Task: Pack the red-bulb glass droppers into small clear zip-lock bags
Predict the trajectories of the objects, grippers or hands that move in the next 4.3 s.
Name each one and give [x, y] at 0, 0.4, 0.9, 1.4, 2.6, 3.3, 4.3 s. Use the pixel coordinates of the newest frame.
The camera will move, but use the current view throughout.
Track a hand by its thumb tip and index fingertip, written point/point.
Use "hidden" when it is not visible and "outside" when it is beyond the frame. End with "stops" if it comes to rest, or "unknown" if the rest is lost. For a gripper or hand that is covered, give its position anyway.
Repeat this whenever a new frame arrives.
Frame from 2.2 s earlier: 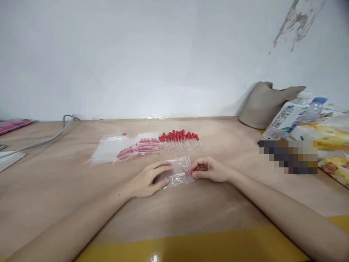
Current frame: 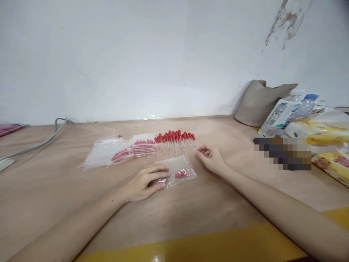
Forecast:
red-bulb glass dropper: hidden [196, 140] [204, 144] [199, 156] [182, 172] [175, 175] [175, 175]
right hand: [196, 152]/[197, 153] [194, 140]/[196, 137] [204, 140]/[205, 130] [202, 153]/[207, 145] [192, 173]/[195, 171] [198, 143]/[201, 142] [200, 136]/[203, 129]

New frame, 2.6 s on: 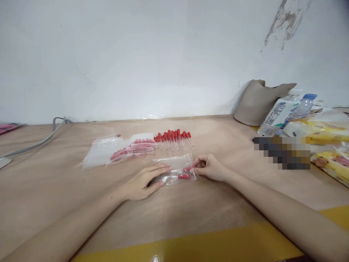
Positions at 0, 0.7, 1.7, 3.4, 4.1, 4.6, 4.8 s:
red-bulb glass dropper: [181, 171] [174, 174] stops
red-bulb glass dropper: hidden hidden [200, 141] [174, 172] stops
right hand: [191, 173]/[194, 170] [198, 143]/[200, 141] [199, 135]/[203, 128] [190, 138]/[194, 137] unknown

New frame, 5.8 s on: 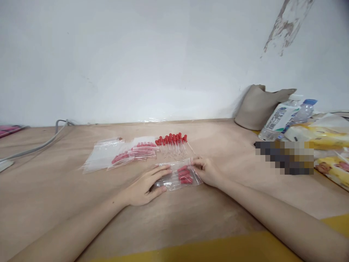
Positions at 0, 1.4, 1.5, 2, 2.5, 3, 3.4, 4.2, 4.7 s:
red-bulb glass dropper: hidden [205, 139] [205, 142] [206, 141] [205, 154] [201, 157] [195, 165] [187, 168] [177, 172]
red-bulb glass dropper: [188, 144] [194, 145] [197, 146] [184, 142] stops
right hand: [189, 167]/[188, 170] [203, 138]/[200, 141] [204, 139]/[201, 142] [205, 137]/[203, 142] [198, 157]/[212, 141] [203, 152]/[208, 152] [203, 161]/[204, 159] [195, 165]/[190, 163] [190, 166]/[190, 168]

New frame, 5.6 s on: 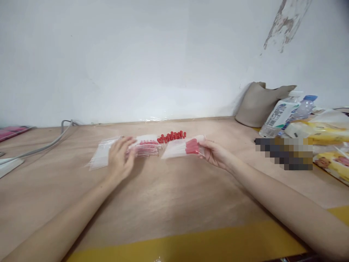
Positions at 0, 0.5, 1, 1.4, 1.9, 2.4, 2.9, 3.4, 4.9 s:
clear zip-lock bag: [183, 148] [141, 143] hidden hidden hidden hidden hidden hidden hidden
stack of empty zip-lock bags: [104, 152] [108, 152] [130, 147] [150, 143] [142, 143] [140, 142] stops
pile of bagged droppers: [142, 147] [142, 147] [142, 147] [142, 147] [120, 153] stops
clear zip-lock bag: hidden hidden hidden hidden hidden hidden [176, 193] [181, 186] [180, 172]
red-bulb glass dropper: hidden hidden hidden hidden hidden hidden hidden [189, 141] [191, 168]
left hand: [134, 149]/[135, 142] [110, 152]/[96, 152] unknown
right hand: [197, 143]/[194, 142] [130, 139]/[129, 143] [150, 172]/[155, 174] [187, 161]/[190, 164] [185, 163]/[189, 166] [186, 163]/[189, 165] [191, 135]/[192, 137] [187, 133]/[190, 135] [200, 173]/[202, 168]

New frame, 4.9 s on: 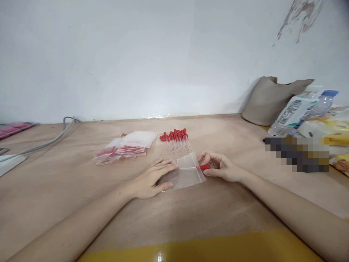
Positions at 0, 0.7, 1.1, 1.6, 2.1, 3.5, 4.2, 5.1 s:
red-bulb glass dropper: [195, 168] [189, 172] [187, 170] [185, 171] [182, 175] stops
red-bulb glass dropper: hidden hidden hidden hidden hidden [198, 138] [200, 157] [189, 170]
right hand: [205, 174]/[207, 168] [195, 167]/[199, 170] [193, 166]/[197, 166] [197, 161]/[201, 162] [198, 158]/[201, 157] [203, 121]/[199, 126] [212, 151]/[209, 149] [200, 169]/[200, 168]

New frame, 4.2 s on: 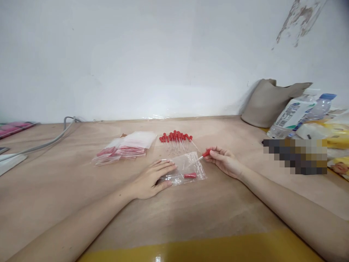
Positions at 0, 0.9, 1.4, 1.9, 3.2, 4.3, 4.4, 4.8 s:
red-bulb glass dropper: [200, 158] [188, 171] [183, 172] stops
red-bulb glass dropper: hidden hidden hidden hidden [208, 151] [188, 168] [186, 168] [182, 170]
right hand: [211, 152]/[209, 151] [199, 170]/[199, 169] [196, 168]/[196, 169] [197, 159]/[194, 171] [207, 149]/[213, 139] [198, 166]/[197, 166] [196, 166]/[197, 165] [194, 167]/[195, 169]

